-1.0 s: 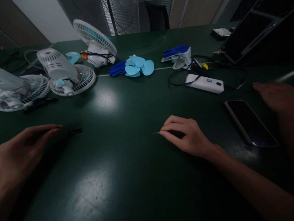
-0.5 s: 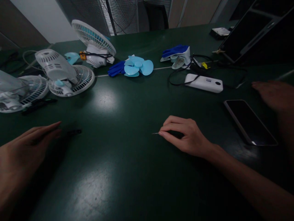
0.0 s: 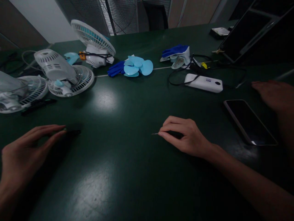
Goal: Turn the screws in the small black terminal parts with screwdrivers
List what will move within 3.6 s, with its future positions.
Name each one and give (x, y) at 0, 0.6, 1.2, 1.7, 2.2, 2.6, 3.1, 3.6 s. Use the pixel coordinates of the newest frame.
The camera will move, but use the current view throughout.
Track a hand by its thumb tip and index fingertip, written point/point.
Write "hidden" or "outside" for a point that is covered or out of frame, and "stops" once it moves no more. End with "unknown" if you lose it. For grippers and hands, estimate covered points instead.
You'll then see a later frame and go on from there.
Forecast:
small black terminal part: (75, 132) (75, 132) (76, 131) (77, 132) (150, 137) stops
tiny green insert: (65, 129) (73, 132) (73, 131) (75, 131) (151, 136) (151, 135) (151, 134) hidden
left hand: (64, 135)/(65, 127) (72, 136)/(72, 129) (70, 137)/(72, 129) (76, 140)/(78, 131) (152, 142)/(153, 137) stops

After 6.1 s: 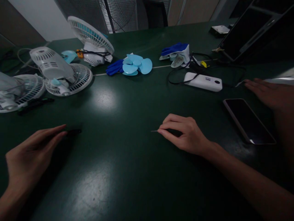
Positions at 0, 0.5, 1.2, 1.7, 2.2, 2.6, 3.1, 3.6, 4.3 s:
small precision screwdriver: (163, 131) (163, 131) (163, 131) (164, 131) (164, 133) (164, 132) (165, 132) (161, 137) (164, 132)
small black terminal part: (75, 131) (75, 131) (76, 131) (75, 131) (76, 133) (128, 136) (147, 135) (147, 136) (125, 140)
tiny green insert: hidden (72, 130) (73, 131) (73, 131) (101, 133) (128, 136) (148, 134) (145, 136) hidden
left hand: (67, 136)/(65, 126) (70, 136)/(69, 130) (71, 136)/(72, 130) (71, 135)/(71, 130) (74, 145)/(79, 131) (128, 141)/(131, 134) (149, 139)/(151, 135) (149, 139)/(152, 135) (119, 144)/(127, 136)
right hand: (162, 132)/(158, 131) (161, 132)/(158, 131) (161, 133)/(158, 131) (161, 133)/(158, 132) (162, 134)/(158, 132) (161, 134)/(158, 133) (162, 133)/(160, 133) (159, 137)/(157, 137) (162, 133)/(159, 131)

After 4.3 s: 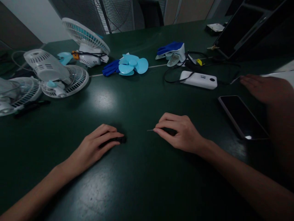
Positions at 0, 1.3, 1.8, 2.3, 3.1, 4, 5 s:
small black terminal part: (121, 139) (79, 137) stops

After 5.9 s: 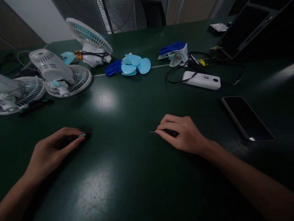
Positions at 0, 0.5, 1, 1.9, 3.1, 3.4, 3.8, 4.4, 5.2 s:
small precision screwdriver: (161, 131) (161, 134) (165, 132) (163, 137) (156, 138) (159, 132) (176, 110) (178, 110) (176, 111)
small black terminal part: (85, 135) (129, 139) (150, 138) (146, 137) (145, 137) (147, 137) (158, 149) (111, 140) hidden
tiny green insert: (82, 135) (129, 139) (149, 138) (146, 137) hidden hidden (170, 138) hidden hidden
left hand: (85, 139)/(83, 134) (130, 142)/(131, 138) (150, 142)/(152, 137) (149, 141)/(149, 137) (149, 140)/(148, 138) (150, 140)/(148, 138) (161, 154)/(163, 146) (108, 146)/(113, 137) (92, 143)/(97, 133)
right hand: (159, 132)/(157, 132) (159, 135)/(156, 135) (161, 133)/(159, 132) (158, 137)/(157, 137) (155, 139)/(153, 137) (158, 132)/(155, 129) (171, 110)/(168, 112) stops

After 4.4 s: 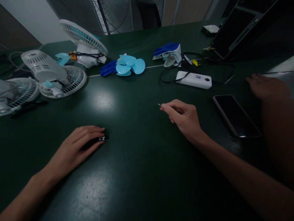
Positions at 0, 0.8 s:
left hand: (101, 145)/(106, 136) (85, 143)/(90, 133)

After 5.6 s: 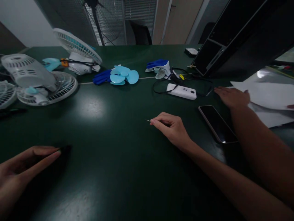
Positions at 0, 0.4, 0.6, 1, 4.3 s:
small precision screwdriver: (158, 123) (154, 125) (149, 135) (149, 142) (149, 136)
small black terminal part: hidden (81, 146) (126, 147) (130, 145) (80, 147)
tiny green insert: hidden hidden (124, 148) (130, 144) hidden
right hand: (153, 122)/(151, 125) (148, 125)/(147, 127) (145, 136)/(143, 136) (145, 143)/(142, 143) (146, 137)/(143, 136)

